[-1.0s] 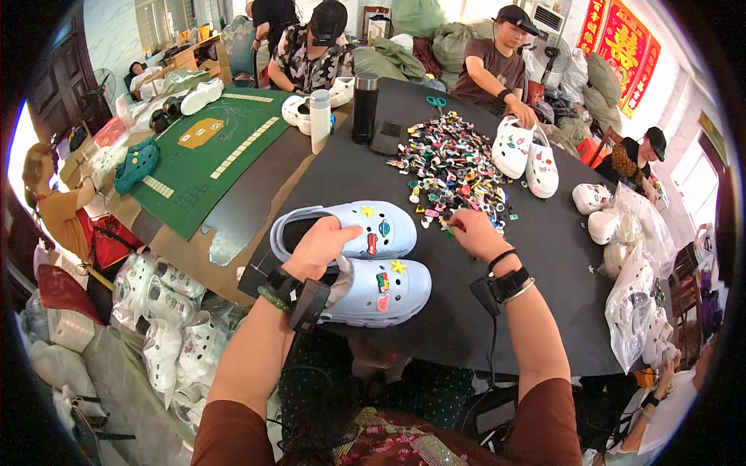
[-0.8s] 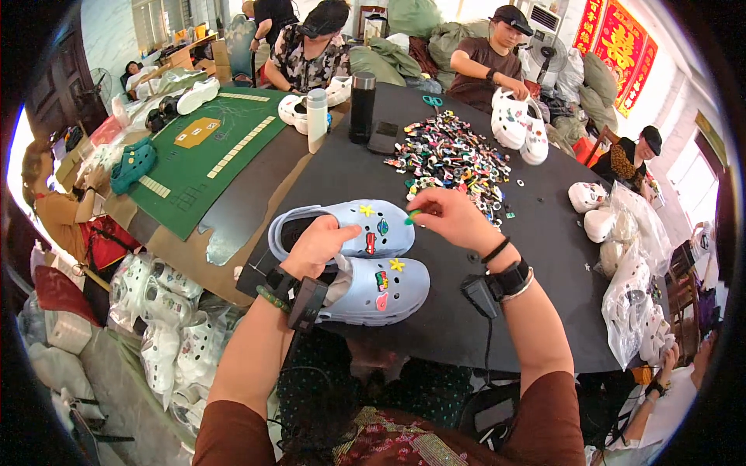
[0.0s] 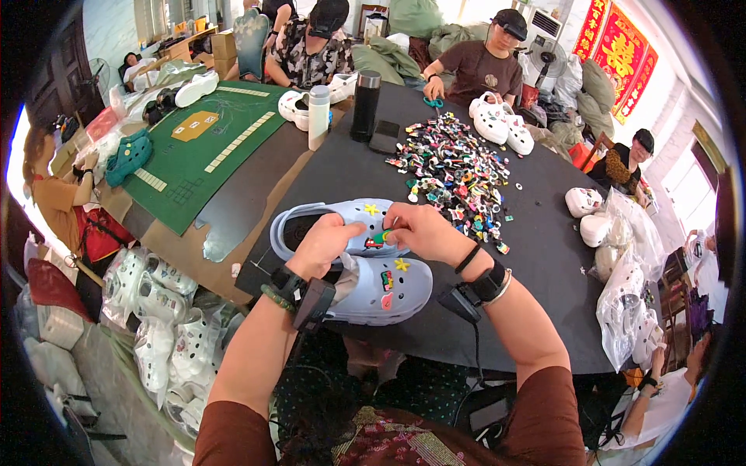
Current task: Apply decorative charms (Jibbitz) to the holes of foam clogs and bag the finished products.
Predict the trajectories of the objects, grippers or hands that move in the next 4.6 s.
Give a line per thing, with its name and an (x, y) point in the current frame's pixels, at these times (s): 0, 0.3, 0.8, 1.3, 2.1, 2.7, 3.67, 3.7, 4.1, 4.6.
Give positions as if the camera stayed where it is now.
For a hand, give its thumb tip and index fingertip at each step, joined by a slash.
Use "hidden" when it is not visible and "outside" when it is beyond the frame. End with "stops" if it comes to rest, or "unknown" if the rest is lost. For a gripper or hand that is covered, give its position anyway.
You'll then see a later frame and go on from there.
green and yellow charm: (380, 236) (371, 234) (371, 231) (370, 238) (365, 229) (373, 207) stops
left hand: (364, 228)/(371, 228) (366, 225)/(374, 226) (365, 224)/(372, 226) (365, 230)/(369, 236) (362, 219)/(341, 237) (353, 261)/(338, 267) (370, 276)/(348, 277) (370, 276)/(348, 277) (371, 274)/(350, 275) (375, 273)/(356, 274)
right hand: (389, 239)/(391, 229) (381, 231)/(381, 223) (378, 228)/(380, 221) (377, 229)/(377, 197) (473, 232)/(476, 225) (454, 236)/(464, 223) (410, 281)/(408, 274) (411, 281)/(408, 274) (406, 281)/(406, 270) (402, 282)/(393, 241)

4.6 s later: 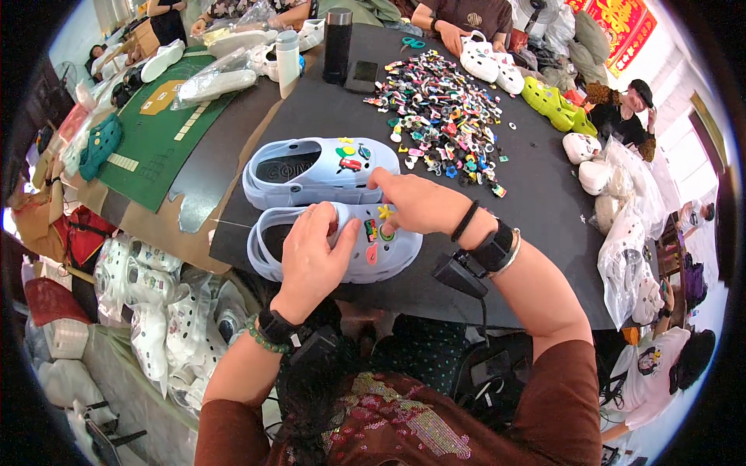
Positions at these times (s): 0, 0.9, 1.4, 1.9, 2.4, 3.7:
light blue clog with red car charm: (323, 170) (319, 172) (389, 176) (406, 222) (225, 154) (192, 101)
light blue clog with pink charm: (336, 242) (329, 246) (403, 263) (410, 300) (278, 206) (234, 98)
green and yellow charm: (345, 150) hidden hidden hidden (229, 146) hidden
round green-rimmed charm: (387, 231) hidden hidden hidden (306, 163) hidden
left hand: (354, 225)/(333, 228) (266, 248)/(259, 241) (284, 250)/(274, 232) (388, 277)/(382, 260) (240, 223)/(220, 220) (173, 246)/(170, 244)
right hand: (388, 232)/(374, 187) (330, 200)/(331, 191) (417, 223)/(418, 216) (424, 274)/(421, 270) (469, 259)/(477, 236) (425, 274)/(423, 262)

